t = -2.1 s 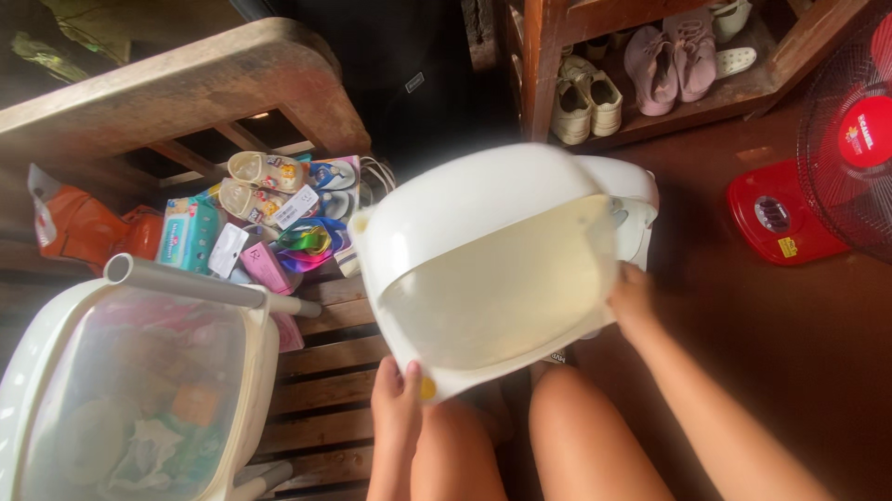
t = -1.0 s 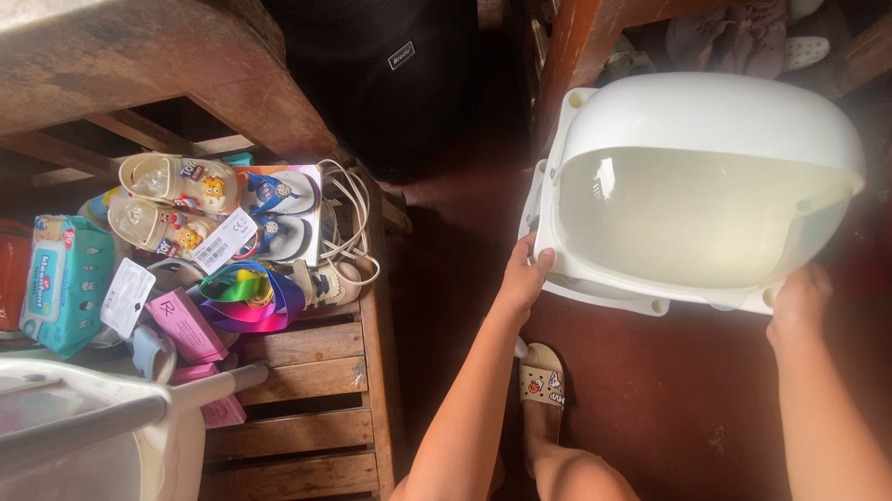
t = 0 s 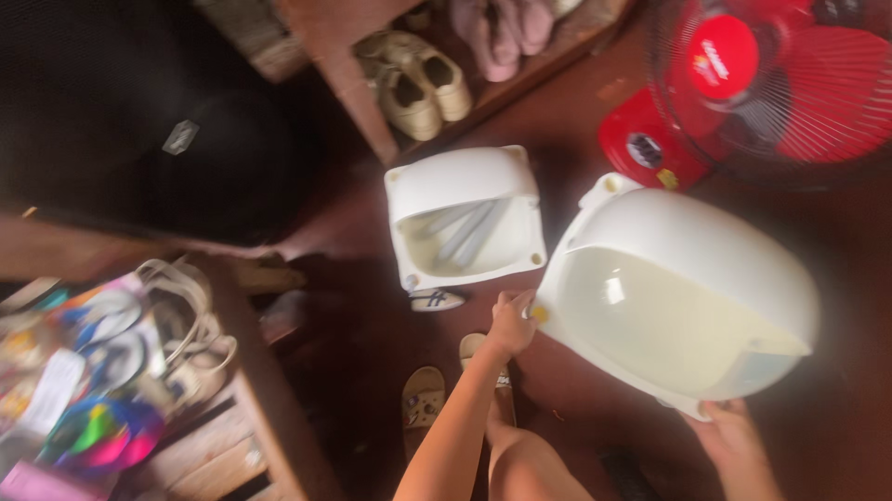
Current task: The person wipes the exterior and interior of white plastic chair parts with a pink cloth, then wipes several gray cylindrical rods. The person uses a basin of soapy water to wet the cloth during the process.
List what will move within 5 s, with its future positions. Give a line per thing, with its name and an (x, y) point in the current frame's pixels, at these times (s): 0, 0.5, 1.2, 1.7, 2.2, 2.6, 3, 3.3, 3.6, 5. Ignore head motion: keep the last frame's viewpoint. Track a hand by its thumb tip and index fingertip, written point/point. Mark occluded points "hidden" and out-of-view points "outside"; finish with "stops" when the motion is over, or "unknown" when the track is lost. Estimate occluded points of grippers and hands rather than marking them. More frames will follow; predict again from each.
empty white plastic bin: (672, 299) (666, 316) (673, 339) stops
white baby sneaker with navy stripes: (436, 299) (436, 299) (436, 299) (455, 341) (292, 458) (245, 463) (221, 435) stops
left hand: (531, 319)/(534, 293) (559, 331)/(565, 310) (470, 322)/(460, 316) (431, 353)/(430, 352) outside outside outside outside outside outside
right hand: (703, 395)/(715, 368) (703, 397)/(714, 375) (579, 385)/(579, 373) (478, 370)/(464, 359) (319, 492)/(302, 500) outside outside outside outside outside

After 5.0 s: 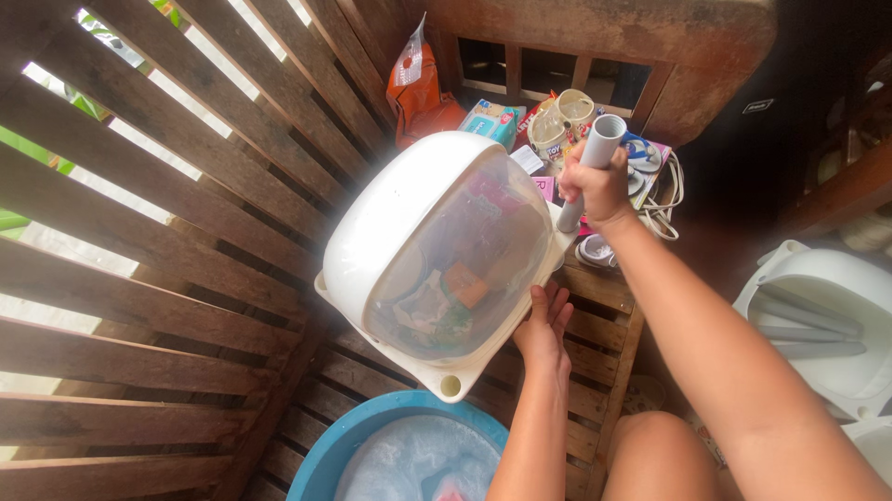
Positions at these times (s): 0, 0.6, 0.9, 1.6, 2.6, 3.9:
gray cylindrical rod: (590, 173) (596, 338) (571, 343) stops
gray cylindrical rod: hidden hidden (324, 319) (317, 332) (622, 340) (604, 318)
left hand: (535, 288)/(536, 286) (429, 378)/(447, 392) (335, 332)/(330, 322) (312, 356)/(292, 353) (528, 353)/(540, 349) (455, 378)/(456, 369)
right hand: (571, 166)/(575, 168) (582, 332)/(608, 303) (567, 330)/(602, 303) (612, 331)/(631, 305) (607, 358)/(640, 356) (564, 223)/(551, 212)

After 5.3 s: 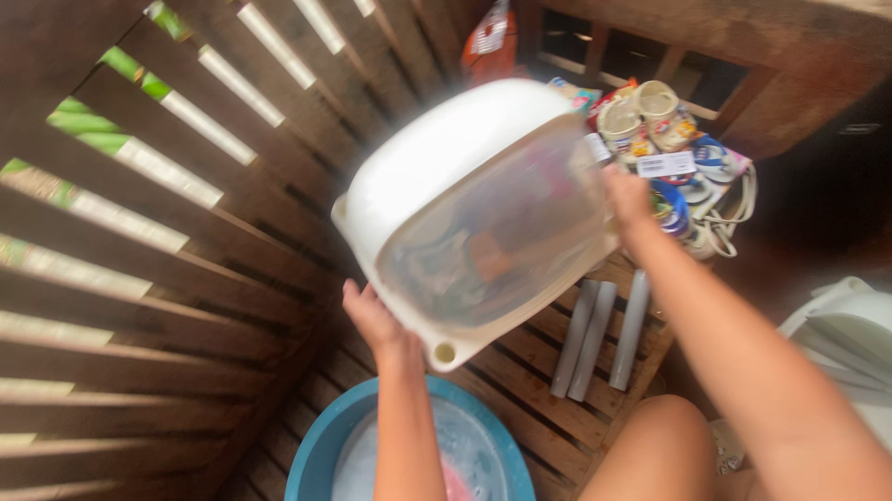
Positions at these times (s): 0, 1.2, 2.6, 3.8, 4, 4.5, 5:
white bin with translucent lid: (481, 223) (459, 244) (453, 250) stops
gray cylindrical rod: (630, 330) (630, 330) (630, 330) (625, 317) (628, 318) (644, 350) (644, 350)
pink cloth: (454, 483) (454, 483) hidden outside (450, 495) (445, 474) outside
left hand: (348, 282)/(390, 256) (365, 287)/(380, 273) (406, 276)/(409, 253) (428, 488)/(398, 468) outside/(435, 472) (459, 459)/(461, 443) (425, 471)/(441, 468)
right hand: (608, 169)/(600, 188) (592, 177)/(566, 196) (529, 251)/(530, 233) (609, 316)/(636, 280) (616, 309)/(643, 281) (529, 410)/(528, 388) outside

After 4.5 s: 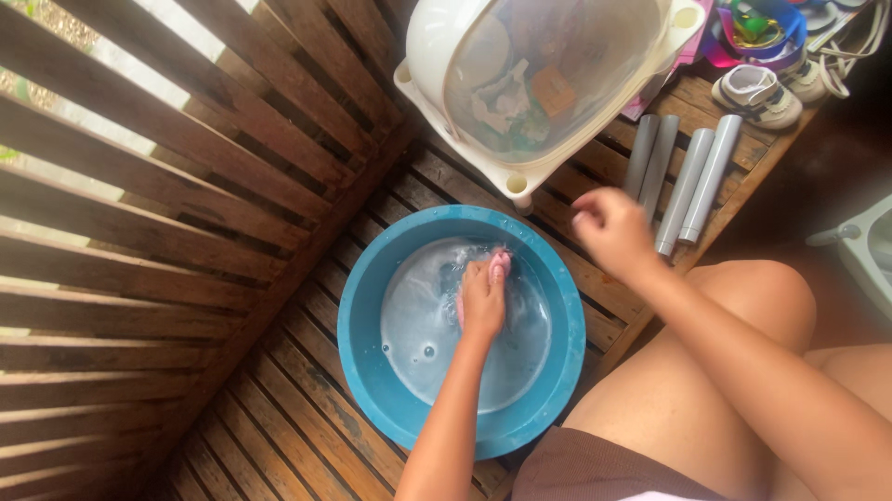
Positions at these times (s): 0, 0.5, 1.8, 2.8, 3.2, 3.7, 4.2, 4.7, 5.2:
pink cloth: (484, 283) (494, 277) (480, 284) (464, 270) (459, 278) (472, 286) (470, 275) (473, 290) (460, 321)
left hand: (500, 267)/(502, 259) (475, 242)/(489, 246) (483, 296)/(484, 275) (449, 246)/(460, 228) (467, 261)/(483, 248) (468, 235)/(478, 255) (447, 239)/(466, 258) (459, 247)/(465, 254) (427, 292)/(423, 291)
right hand: (577, 221)/(579, 204) (498, 253)/(503, 254) (495, 318)/(494, 276) (489, 247)/(463, 252) (469, 299)/(451, 273) (462, 307)/(473, 299) (470, 296)/(484, 287) (485, 308)/(486, 289) (474, 348)/(475, 309)

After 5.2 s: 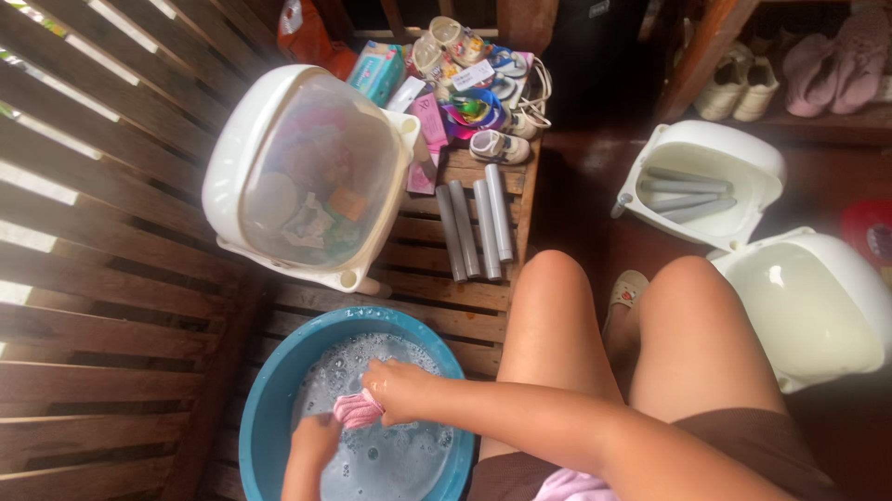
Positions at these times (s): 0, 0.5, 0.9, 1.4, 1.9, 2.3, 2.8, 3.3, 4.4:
gray cylindrical rod: (499, 212) (499, 212) (508, 209) (510, 212) (612, 150) (681, 172) (680, 124) (746, 110) (755, 110)
pink cloth: (357, 408) (376, 344) (576, 196) (685, 163) (806, 163) (747, 305) (762, 212) (721, 190) (714, 238)
left hand: (334, 402)/(333, 403) (351, 318)/(353, 319) (508, 215)/(498, 228) (528, 220)/(510, 230) (603, 171)/(646, 182) (660, 190)/(710, 218) (765, 224)/(742, 222) (810, 178)/(808, 158) (818, 242)/(814, 221)
right hand: (376, 423)/(363, 390) (387, 364)/(388, 329) (597, 193)/(575, 188) (734, 159)/(702, 142) (851, 122)/(852, 74) (834, 160)/(792, 158) (870, 51)/(826, 82) (769, 157)/(753, 164) (765, 202)/(733, 192)

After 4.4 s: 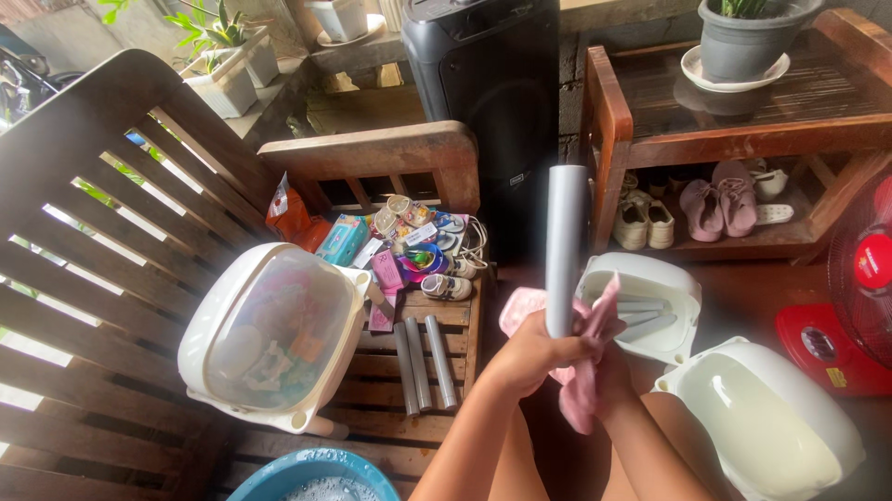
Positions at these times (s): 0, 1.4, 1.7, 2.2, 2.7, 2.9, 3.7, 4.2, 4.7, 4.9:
gray cylindrical rod: (563, 262) (554, 366) (573, 343) (574, 347) (575, 303) (584, 313) (509, 305) (507, 318) (518, 306) (564, 346)
pink cloth: (578, 348) (621, 309) (613, 302) (609, 309) (596, 325) (605, 352) (576, 382) (589, 421) (592, 396) (597, 372)
left hand: (591, 346)/(594, 332) (560, 405)/(543, 409) (569, 410)/(564, 424) (587, 393)/(569, 394) (594, 381)/(576, 367) (556, 368)/(543, 358) (499, 239)/(496, 254) (485, 240)/(480, 267) (514, 243)/(504, 274) (569, 272)/(575, 287)
right hand: (600, 319)/(586, 313) (570, 269)/(569, 272) (594, 243)/(590, 246) (590, 269)/(589, 267) (566, 299)/(566, 290) (567, 318)/(563, 310) (552, 359)/(543, 355) (542, 378)/(534, 374) (559, 346)/(547, 345) (561, 313)/(550, 317)

